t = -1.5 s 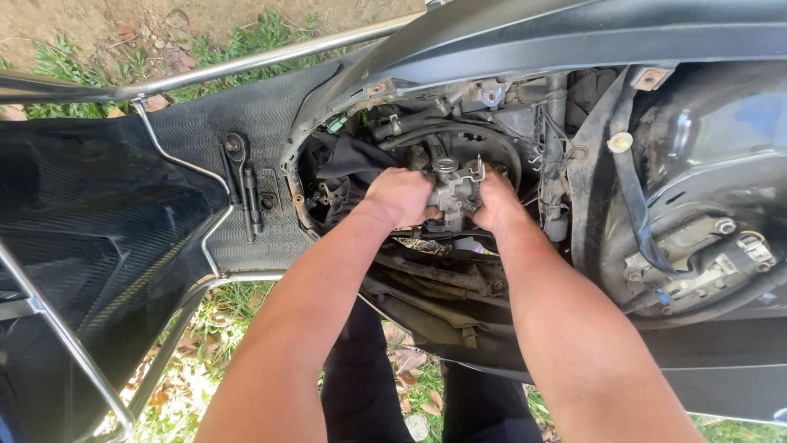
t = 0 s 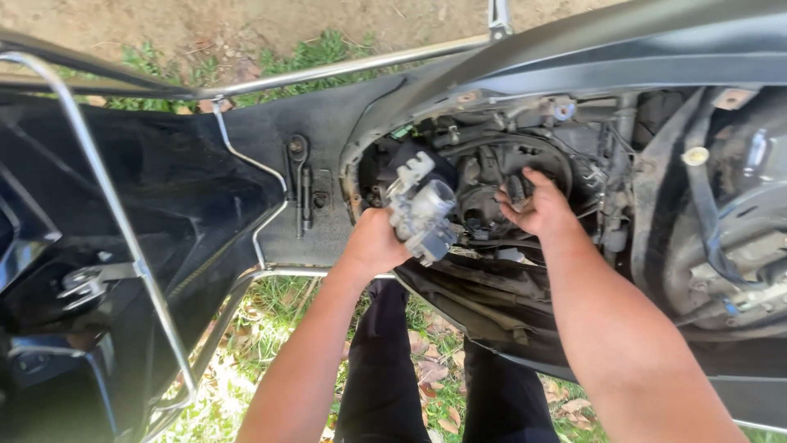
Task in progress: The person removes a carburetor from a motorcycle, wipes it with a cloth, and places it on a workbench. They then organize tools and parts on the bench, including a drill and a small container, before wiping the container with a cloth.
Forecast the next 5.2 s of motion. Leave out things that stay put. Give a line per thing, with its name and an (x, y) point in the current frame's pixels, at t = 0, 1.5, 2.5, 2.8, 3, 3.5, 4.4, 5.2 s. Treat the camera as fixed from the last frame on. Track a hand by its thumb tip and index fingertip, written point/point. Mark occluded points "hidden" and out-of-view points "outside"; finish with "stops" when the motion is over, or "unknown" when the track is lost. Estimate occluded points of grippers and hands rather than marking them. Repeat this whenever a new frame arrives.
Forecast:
grey metal carburetor: (418, 215) (342, 330) outside outside outside outside outside outside
left hand: (427, 230)/(404, 227) (364, 355)/(366, 358) outside outside outside outside outside outside
right hand: (523, 165)/(509, 181) outside outside outside outside outside outside outside

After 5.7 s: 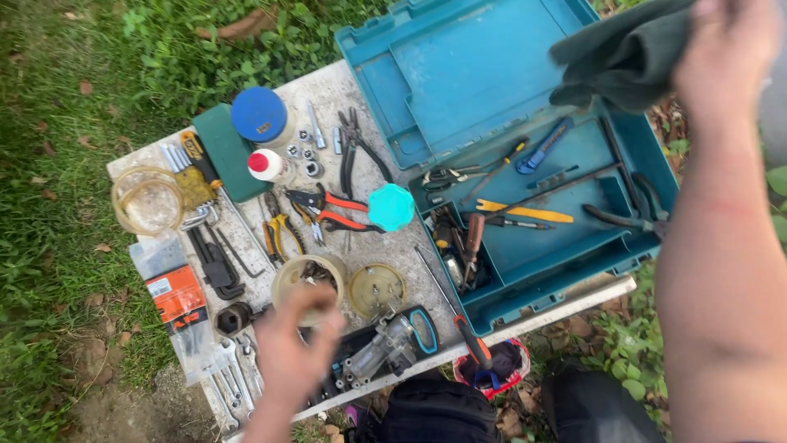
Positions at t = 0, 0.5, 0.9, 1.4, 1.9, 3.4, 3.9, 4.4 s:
dark green cloth: (627, 55) (662, 265) (601, 302) (581, 246) (528, 165) (403, 58) (393, 75) (393, 75)
teal plastic toolbox: (535, 215) (535, 215) (544, 216) (550, 168) (485, 102) (454, 64) stops
left hand: (337, 313)/(333, 294) (364, 105)/(357, 110) (390, 126)/(375, 120) (396, 55)/(380, 19) outside (383, 353)/(360, 293) outside outside
right hand: outside (731, 244)/(743, 221) (608, 294)/(608, 308) (556, 239)/(568, 245) (500, 161)/(512, 163) (484, 45)/(494, 9) (487, 350)/(492, 326) (471, 355)/(476, 349)

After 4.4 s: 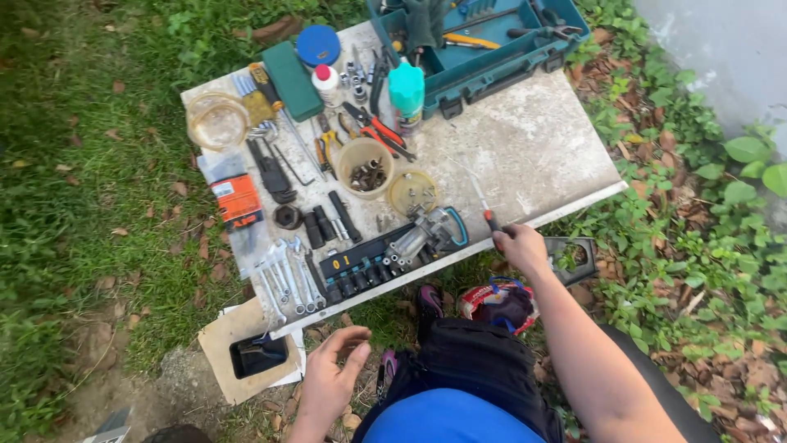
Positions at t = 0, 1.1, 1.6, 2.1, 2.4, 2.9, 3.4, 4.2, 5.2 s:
red and black screwdriver: (491, 219) (475, 197) (475, 197) (475, 197) (475, 197) (475, 197) (475, 197) (475, 197) (462, 198)
black tray with brushes: (258, 356) (258, 356) (258, 356) (253, 358) (242, 361) (243, 417) (494, 303) (547, 156) (547, 156)
left hand: (366, 345)/(369, 333) (289, 385)/(277, 383) (272, 431)/(271, 431) outside outside outside outside/(333, 428) (502, 232)/(500, 212) (480, 210)/(458, 212)
right hand: (495, 233)/(498, 236) (364, 252)/(355, 239) (256, 389)/(261, 386) (278, 354)/(292, 351) (273, 357)/(278, 355) (293, 416)/(294, 406) (552, 340)/(552, 340) (643, 150)/(647, 138) (646, 146)/(644, 146)

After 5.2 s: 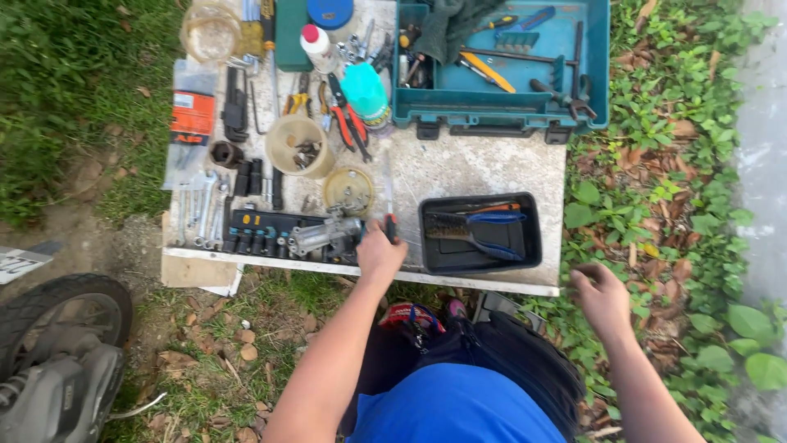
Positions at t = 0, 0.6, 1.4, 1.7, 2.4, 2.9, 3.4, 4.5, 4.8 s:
grey metal carburetor: (327, 236) (327, 236) (327, 236) (327, 236) (327, 236) (327, 236) (335, 234) (440, 226) (451, 258)
red and black screwdriver: (390, 224) (213, 241) (267, 117) stops
black tray with brushes: (480, 233) (480, 233) (480, 233) (480, 233) (480, 233) (480, 233) (480, 233) (483, 171) (482, 166)
left hand: (399, 243)/(381, 234) (222, 257)/(205, 234) (273, 128)/(251, 111) (260, 181)/(246, 170) (426, 241)/(410, 222) (332, 272)/(322, 246) (327, 252)/(322, 227) (425, 247)/(423, 222) (439, 268)/(441, 245)
right hand: (572, 272)/(576, 269) (450, 266)/(452, 266) (468, 297)/(475, 294) (528, 258)/(541, 249) (554, 239)/(558, 240) (459, 267)/(460, 260) (491, 287)/(498, 289) (528, 195)/(531, 192) (543, 222)/(555, 218)

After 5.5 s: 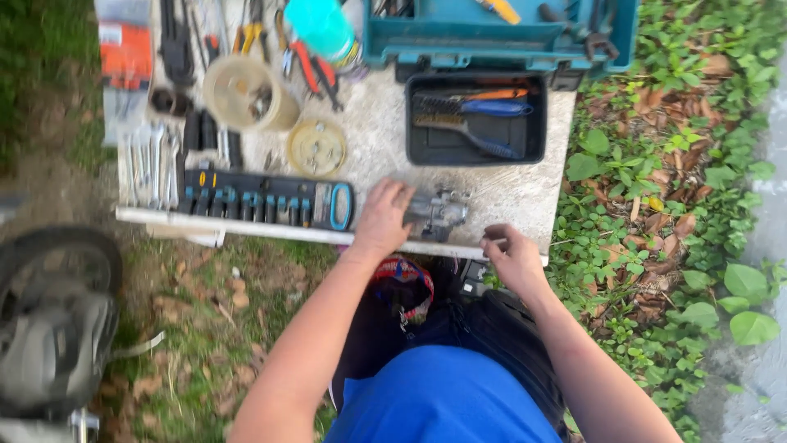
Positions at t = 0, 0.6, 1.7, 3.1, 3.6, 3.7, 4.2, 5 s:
red bag with blue handles: (403, 287) (403, 287) (355, 272) (298, 243) stops
left hand: (412, 228)/(414, 192) (263, 310)/(322, 279) (326, 260)/(326, 266) (297, 354)/(260, 295) (228, 313)/(231, 305) (211, 295)/(216, 288) (262, 324)/(287, 301) (229, 290)/(249, 277)
right hand: (481, 244)/(481, 233) (310, 295)/(321, 267) (390, 277)/(398, 285) (272, 302)/(274, 319) (447, 312)/(452, 316) unknown

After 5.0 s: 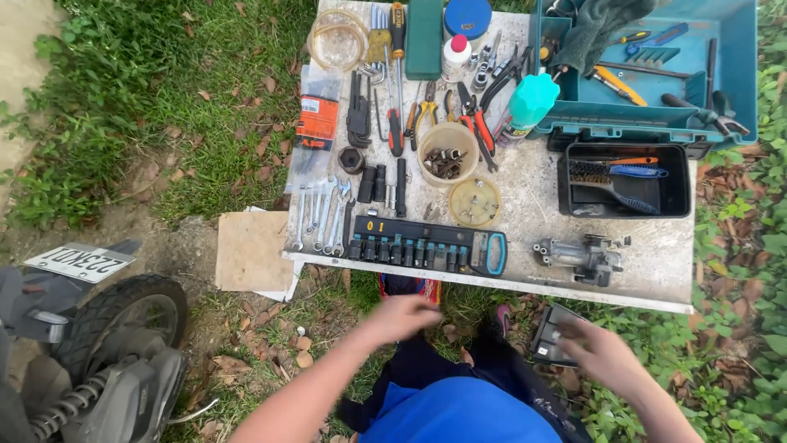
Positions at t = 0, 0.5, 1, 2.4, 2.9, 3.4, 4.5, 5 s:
left hand: (444, 322)/(442, 313) (437, 324)/(436, 317) (508, 315)/(501, 305) (433, 289)/(415, 271) (423, 309)/(409, 293) (428, 302)/(415, 287) (435, 179)/(412, 173) (438, 201)/(425, 198)
right hand: (561, 343)/(558, 329) (570, 336)/(578, 353) (591, 324)/(614, 333) (703, 377)/(583, 413) unknown

